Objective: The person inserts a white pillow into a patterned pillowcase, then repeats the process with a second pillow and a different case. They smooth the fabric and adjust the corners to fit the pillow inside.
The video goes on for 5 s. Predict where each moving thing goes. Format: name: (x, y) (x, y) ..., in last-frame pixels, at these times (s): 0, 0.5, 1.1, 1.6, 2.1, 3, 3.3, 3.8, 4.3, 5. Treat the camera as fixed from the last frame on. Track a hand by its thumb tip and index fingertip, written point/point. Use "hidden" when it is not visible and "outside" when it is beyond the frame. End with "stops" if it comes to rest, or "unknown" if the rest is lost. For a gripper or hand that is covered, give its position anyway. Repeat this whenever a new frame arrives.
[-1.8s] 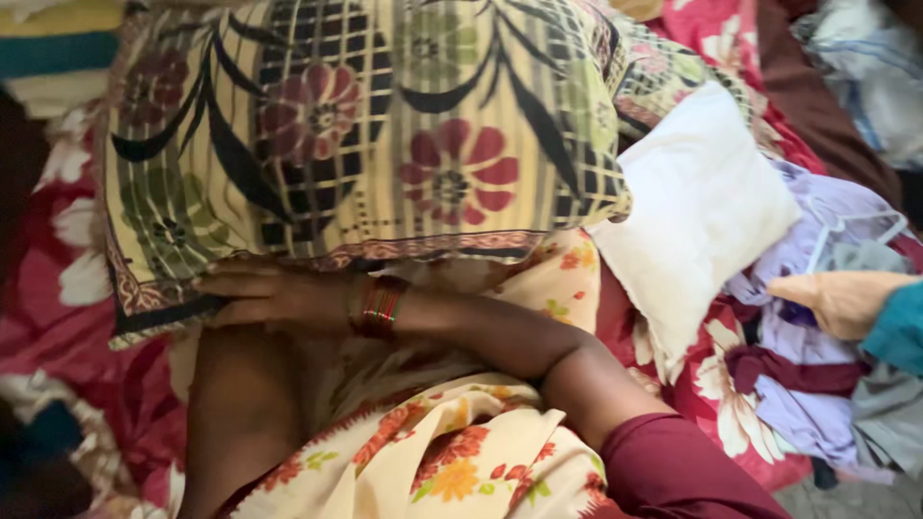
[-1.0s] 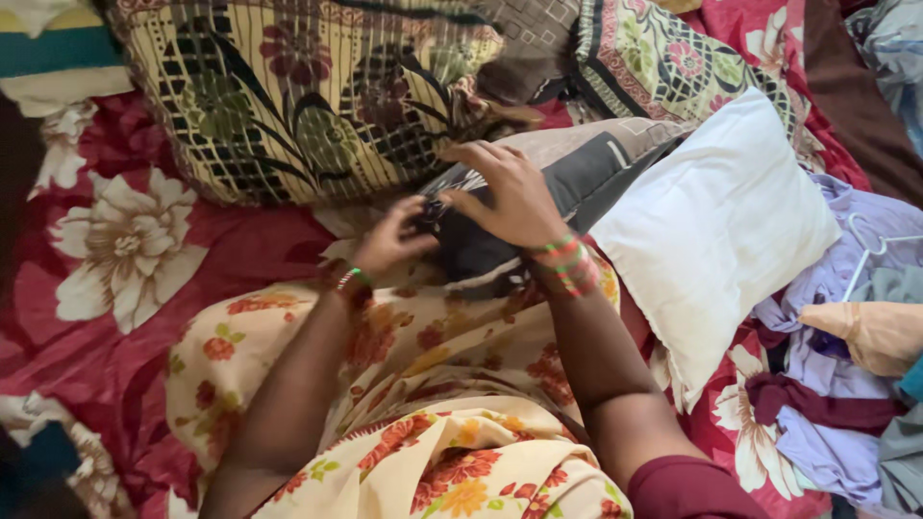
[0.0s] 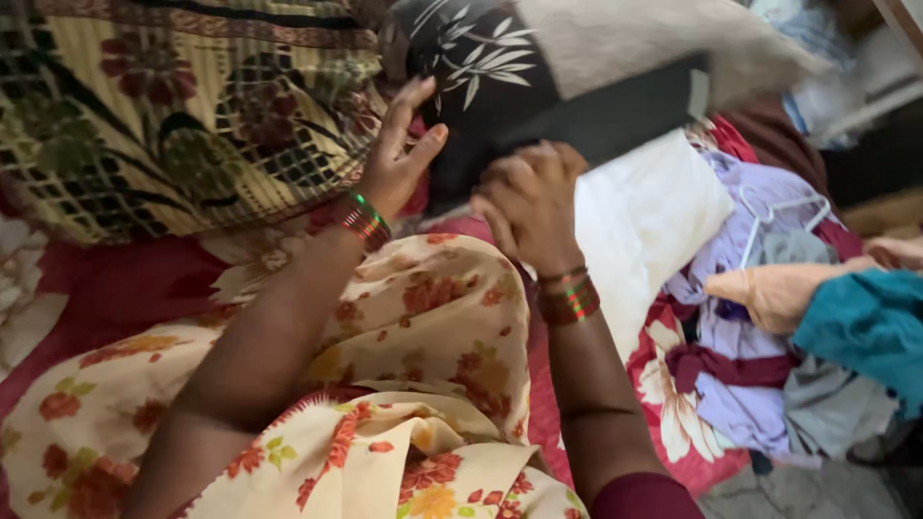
yellow floral pillowcase: (187, 123) (187, 123) (121, 23) (163, 19) (173, 112) (26, 54) (15, 58) outside outside outside
white pillow: hidden hidden hidden hidden hidden hidden hidden (374, 89) (359, 101) (327, 85)
black and grey leaf-print cushion: (577, 87) (558, 68) stops
left hand: (440, 144)/(430, 95) (403, 187)/(390, 149) (325, 125)/(309, 99) (282, 137)/(292, 130) (334, 225)/(342, 216) (368, 124)/(351, 98) (321, 111)/(322, 94) (359, 107)/(312, 39) (270, 62)/(273, 53) (154, 44)/(104, 8)
right hand: (477, 208)/(485, 199) (429, 130)/(427, 123) (355, 149)/(359, 100) (394, 113)/(411, 71) (444, 79)/(452, 58) (387, 107)/(382, 88) (400, 79)/(408, 44) (358, 114)/(366, 67) (337, 104)/(369, 57) (336, 108)/(356, 73)

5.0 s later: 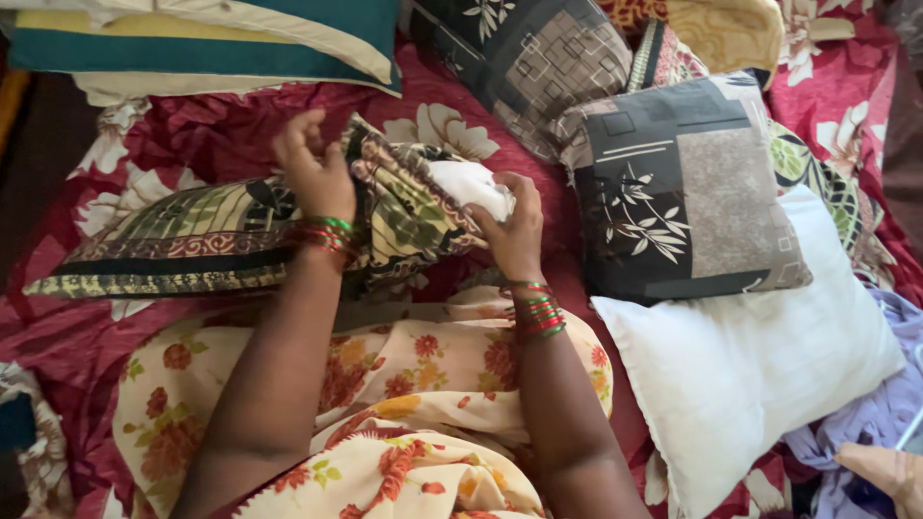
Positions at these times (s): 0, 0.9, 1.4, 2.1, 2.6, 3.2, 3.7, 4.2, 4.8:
yellow floral pillowcase: (260, 231) (279, 249) (224, 265) (233, 264) (249, 248) (350, 179) (333, 153) (308, 157) (302, 166)
white pillow: (469, 187) (471, 195) (408, 178) (357, 175) (373, 154) (499, 165) (455, 190) (440, 213) (437, 232)
left hand: (338, 140)/(312, 113) (457, 205)/(453, 186) (363, 192)/(353, 170) (461, 213)/(472, 170) (474, 225)/(476, 173) (468, 264)/(487, 247) (321, 253)/(331, 244) (335, 237)/(337, 221) (288, 222)/(249, 197)
right hand: (471, 207)/(496, 180) (469, 220)/(489, 179) (493, 208)/(485, 191) (453, 243)/(453, 203) (446, 245)/(447, 225) (512, 189)/(489, 191) (536, 180)/(518, 183) (419, 265)/(421, 228) (368, 218)/(372, 219)

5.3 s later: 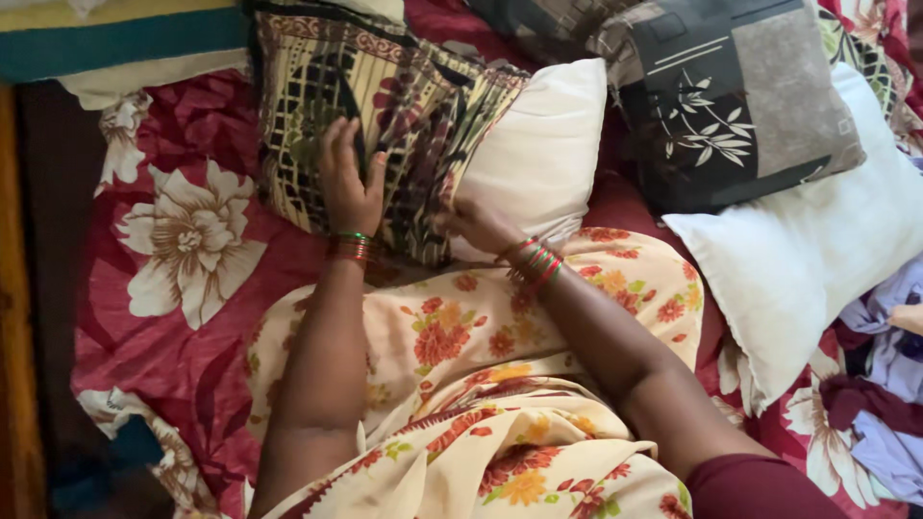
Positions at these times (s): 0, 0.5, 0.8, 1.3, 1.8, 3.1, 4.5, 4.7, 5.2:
yellow floral pillowcase: (382, 130) (353, 161) (360, 175) (357, 172) (328, 193) (349, 211) (379, 217) stops
white pillow: (534, 159) (554, 164) (549, 164) (531, 172) (500, 143) (526, 149) (635, 101) (705, 122) (903, 184)
left hand: (378, 153)/(355, 122) (461, 109)/(446, 69) (468, 118)/(457, 111) (438, 104)/(432, 104) (215, 161)/(206, 162) (352, 146)/(319, 130) (389, 207)/(391, 177) (521, 185)/(514, 130) (825, 183)/(817, 154)
right hand: (440, 219)/(444, 221) (483, 294)/(482, 294) (558, 156)/(540, 127) (571, 135)/(606, 98) (621, 99)/(670, 80) (462, 187)/(465, 102) (846, 69)/(845, 54) outside/(922, 83) outside

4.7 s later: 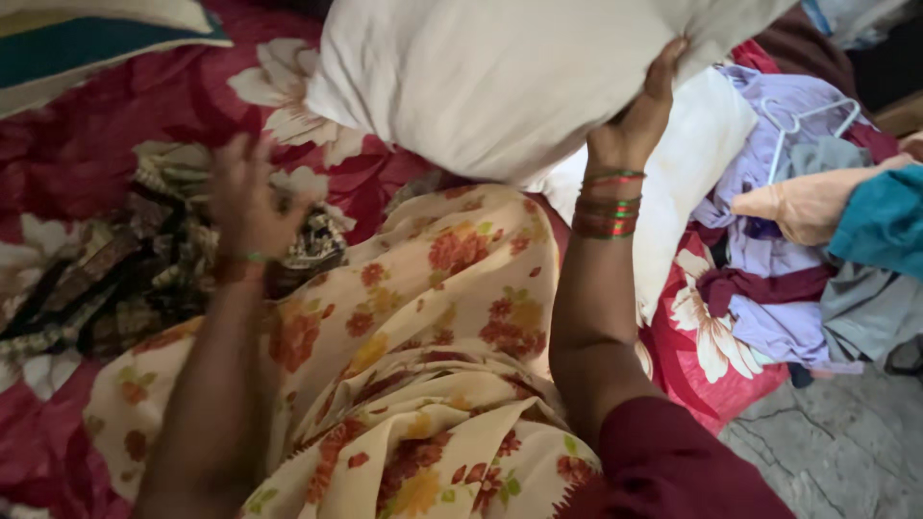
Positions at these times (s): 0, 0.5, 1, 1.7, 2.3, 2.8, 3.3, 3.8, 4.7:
white pillow: (519, 79) (729, 106) (684, 122) stops
black and grey leaf-print cushion: (477, 15) (477, 15) (477, 15) outside (393, 30) (161, 8) outside outside hidden
pale green floral pillowcase: outside outside outside outside outside outside outside outside (337, 17)
left hand: (300, 196)/(261, 140) (573, 145)/(577, 110) (532, 109)/(524, 103) (478, 140)/(478, 134) (330, 107)/(330, 91) (247, 60)/(210, 24) (353, 2)/outside (410, 54)/outside (348, 115)/(368, 109)
right hand: (678, 48)/(656, 17) (858, 147)/(860, 138) (626, 75)/(623, 60) (555, 107)/(554, 82) (374, 57)/(378, 37) outside/(311, 3) outside outside (284, 217)/(267, 209)

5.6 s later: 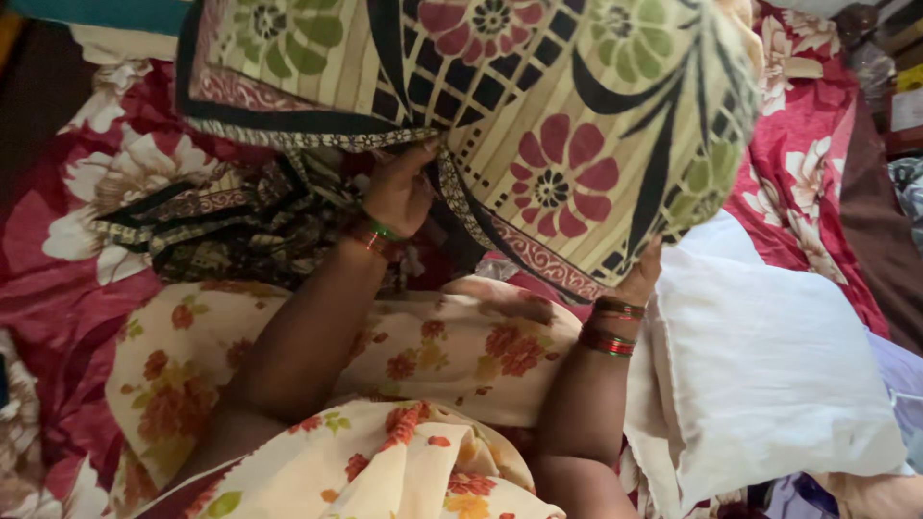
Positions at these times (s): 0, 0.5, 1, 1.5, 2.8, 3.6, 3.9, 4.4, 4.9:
pale green floral pillowcase: (483, 101) (333, 96) (280, 87) (322, 61) (353, 95) (333, 116) (347, 94) (261, 102) (233, 130)
white pillow: hidden hidden hidden (443, 153) (416, 202) (434, 202) (408, 237) (345, 211) (329, 199)
left hand: (427, 145)/(439, 126) (212, 79)/(181, 62) (287, 132)/(275, 86) (393, 175)/(383, 121) (294, 179)/(290, 87) (438, 275)/(437, 261) (393, 217)/(396, 212) (398, 119)/(391, 90) (352, 78)/(335, 80)
right hand: (660, 231)/(634, 189) (418, 164)/(452, 123) (425, 149)/(459, 115) (385, 141)/(388, 107) (456, 184)/(456, 205) (390, 247)/(393, 237) (411, 212)/(421, 223) (341, 263)/(362, 269) (336, 277)/(350, 274)

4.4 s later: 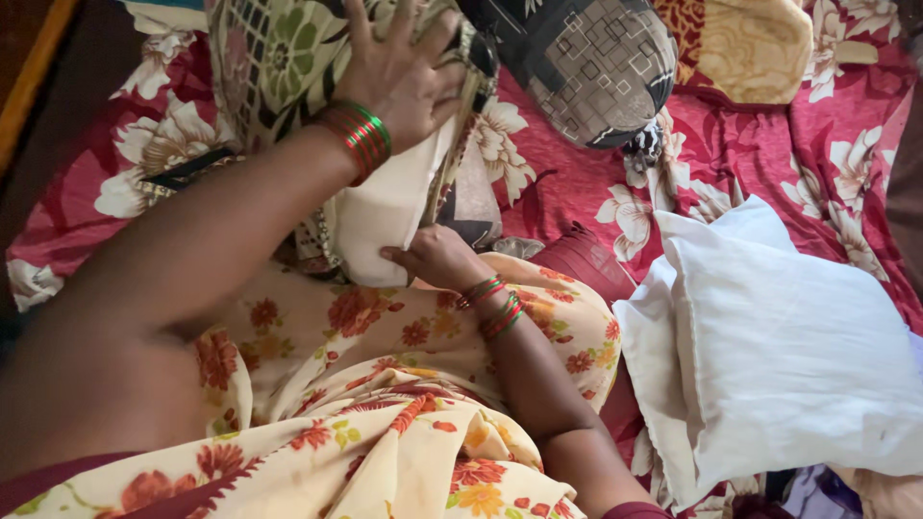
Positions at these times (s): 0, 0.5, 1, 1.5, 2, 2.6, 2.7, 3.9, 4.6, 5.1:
pale green floral pillowcase: (310, 87) (277, 116) (255, 113) (219, 80) (191, 86) (231, 131) (235, 119) (255, 137) (248, 143) (200, 129)
white pillow: (392, 202) (376, 189) (348, 222) (296, 203) (262, 208) (428, 138) (454, 127) (445, 102) (449, 134) (404, 144)
left hand: (458, 105)/(450, 73) (406, 60)/(385, 62) (397, 133)/(374, 127) (317, 105)/(311, 119) (252, 100)/(244, 87) (324, 126)/(337, 87) (381, 192)/(401, 147) (462, 231)/(464, 221) (328, 252)/(334, 245) (310, 208)/(305, 196)
right hand: (389, 256)/(408, 262) (384, 272)/(397, 267) (392, 198)/(402, 193) (280, 213)/(341, 156) (257, 210)/(284, 180) (474, 92)/(477, 89) (500, 69)/(496, 66) (517, 148)/(496, 173) (581, 159)/(544, 131) (508, 186)/(510, 215)

